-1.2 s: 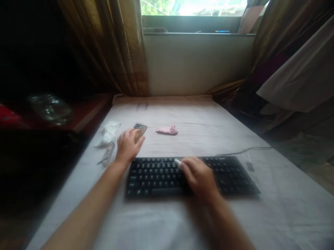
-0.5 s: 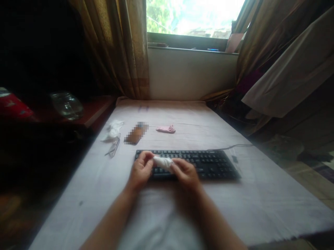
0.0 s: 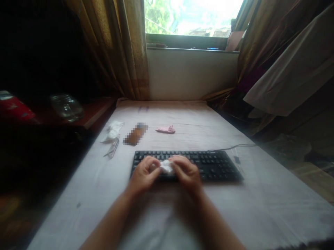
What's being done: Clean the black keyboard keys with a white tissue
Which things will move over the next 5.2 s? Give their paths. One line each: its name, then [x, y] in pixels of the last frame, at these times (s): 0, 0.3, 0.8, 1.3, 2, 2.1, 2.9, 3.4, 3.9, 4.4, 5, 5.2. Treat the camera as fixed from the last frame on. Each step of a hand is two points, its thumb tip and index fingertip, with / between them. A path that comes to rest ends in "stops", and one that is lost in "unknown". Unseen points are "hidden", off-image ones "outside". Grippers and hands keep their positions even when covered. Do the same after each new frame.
white tissue: [166, 167] [176, 162] [168, 172] [161, 162] [163, 167] [164, 169] [162, 172] [156, 166] [160, 170] [160, 171] [160, 168] [160, 171]
left hand: [161, 168]/[160, 168] [159, 167]/[162, 169] [170, 176]/[168, 161] [148, 154]/[147, 156] [149, 155]/[156, 158] [150, 155]/[154, 157] [152, 161]/[152, 157] [151, 157]/[151, 157] [154, 161]/[152, 161] [154, 160]/[153, 163] [154, 159]/[156, 161] [157, 162]/[157, 160]
right hand: [173, 164]/[170, 163] [187, 149]/[185, 152] [171, 153]/[168, 155] [178, 153]/[175, 154] [166, 154]/[166, 158] [167, 153]/[165, 157] [167, 156]/[163, 152] [159, 160]/[154, 161] [160, 158]/[158, 160] [163, 158]/[157, 160] [164, 156]/[158, 155] [160, 157]/[157, 158]

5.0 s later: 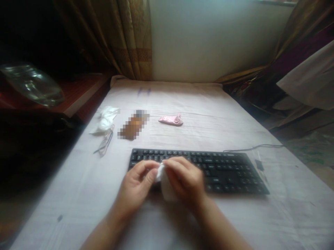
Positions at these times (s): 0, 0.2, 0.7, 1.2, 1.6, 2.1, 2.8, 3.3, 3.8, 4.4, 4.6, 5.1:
white tissue: [165, 183] [165, 187] [165, 185] [155, 169] [162, 184] [163, 197] [162, 189] [154, 171] [166, 171] [200, 170] [187, 170] [202, 170]
left hand: [156, 169]/[158, 168] [161, 173]/[160, 166] [158, 171]/[158, 172] [155, 165]/[154, 167] [159, 171]/[157, 170] [157, 172]/[153, 175] [147, 164]/[147, 171] [131, 151]/[135, 148] stops
right hand: [171, 167]/[163, 165] [166, 169]/[161, 170] [166, 171]/[161, 172] [160, 174]/[153, 169] [164, 176]/[154, 172] [164, 176]/[155, 175] [162, 170]/[156, 169] [145, 153]/[143, 153] [156, 154]/[153, 155] [188, 153]/[184, 156] [178, 152]/[173, 154] [190, 154]/[185, 156]

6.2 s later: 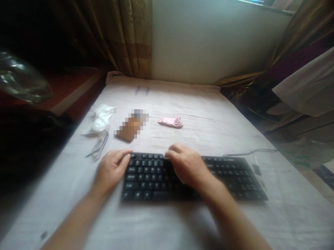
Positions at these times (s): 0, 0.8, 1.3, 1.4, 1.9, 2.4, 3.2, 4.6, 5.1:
white tissue: [167, 156] [174, 188] [176, 188] [175, 188] [187, 184] [217, 195] [251, 189] [264, 191] [268, 187]
left hand: [129, 155]/[131, 153] [129, 155]/[132, 153] [129, 156]/[132, 153] [129, 156]/[132, 153] [129, 156]/[131, 152] [128, 156]/[130, 152] [128, 155]/[126, 151] stops
right hand: [171, 158]/[166, 159] [168, 166]/[163, 167] [171, 164]/[166, 165] [170, 164]/[165, 164] [183, 162]/[176, 162] [208, 170]/[200, 170] [239, 166]/[232, 166] [252, 168]/[245, 167] [259, 167]/[253, 166]

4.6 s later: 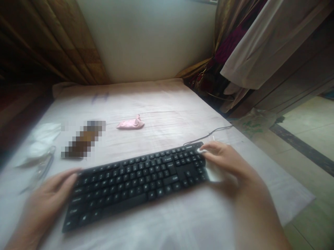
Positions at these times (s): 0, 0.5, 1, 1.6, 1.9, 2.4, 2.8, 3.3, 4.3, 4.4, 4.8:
white tissue: [214, 171] [217, 166] [227, 173] [228, 177] [218, 183] [234, 180] [214, 184] [228, 192] [233, 196] [230, 199] [248, 197]
right hand: [203, 152]/[200, 152] [208, 150]/[206, 149] [212, 154]/[209, 155] [210, 158]/[207, 160] [204, 164]/[200, 166] [215, 160]/[212, 162] [200, 166]/[194, 166] [205, 173]/[201, 174] [210, 175]/[208, 175] [208, 178]/[204, 178] [219, 177]/[218, 176]

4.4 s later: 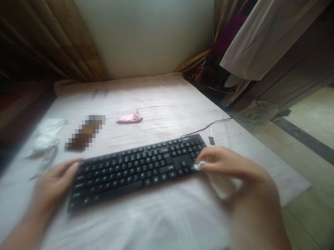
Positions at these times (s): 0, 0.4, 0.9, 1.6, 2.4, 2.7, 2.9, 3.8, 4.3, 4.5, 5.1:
white tissue: [221, 184] [238, 182] [203, 183] [202, 192] [179, 172] [184, 184] [188, 187] [174, 202] [171, 200] [159, 206] [154, 197]
right hand: [201, 166]/[198, 166] [212, 164]/[212, 165] [191, 161]/[187, 162] [188, 171]/[185, 172] [170, 155]/[166, 154] [173, 165]/[169, 165] [177, 166]/[173, 168] [165, 181]/[160, 184] [161, 179]/[157, 181] [148, 185]/[144, 187] [145, 178]/[139, 181]

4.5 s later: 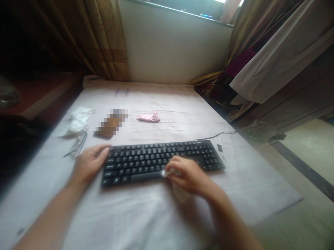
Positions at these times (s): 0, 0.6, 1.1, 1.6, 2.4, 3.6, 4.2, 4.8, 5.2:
white tissue: [180, 192] [175, 184] [188, 178] [179, 181] [172, 177] [137, 176] [124, 191] [126, 205] [135, 203]
right hand: [170, 174]/[166, 175] [167, 168]/[161, 170] [180, 161]/[176, 161] [174, 160]/[171, 161] [168, 158]/[164, 158] [128, 159]/[122, 161] [114, 172]/[111, 175] [122, 189]/[114, 194] [128, 181]/[122, 187]

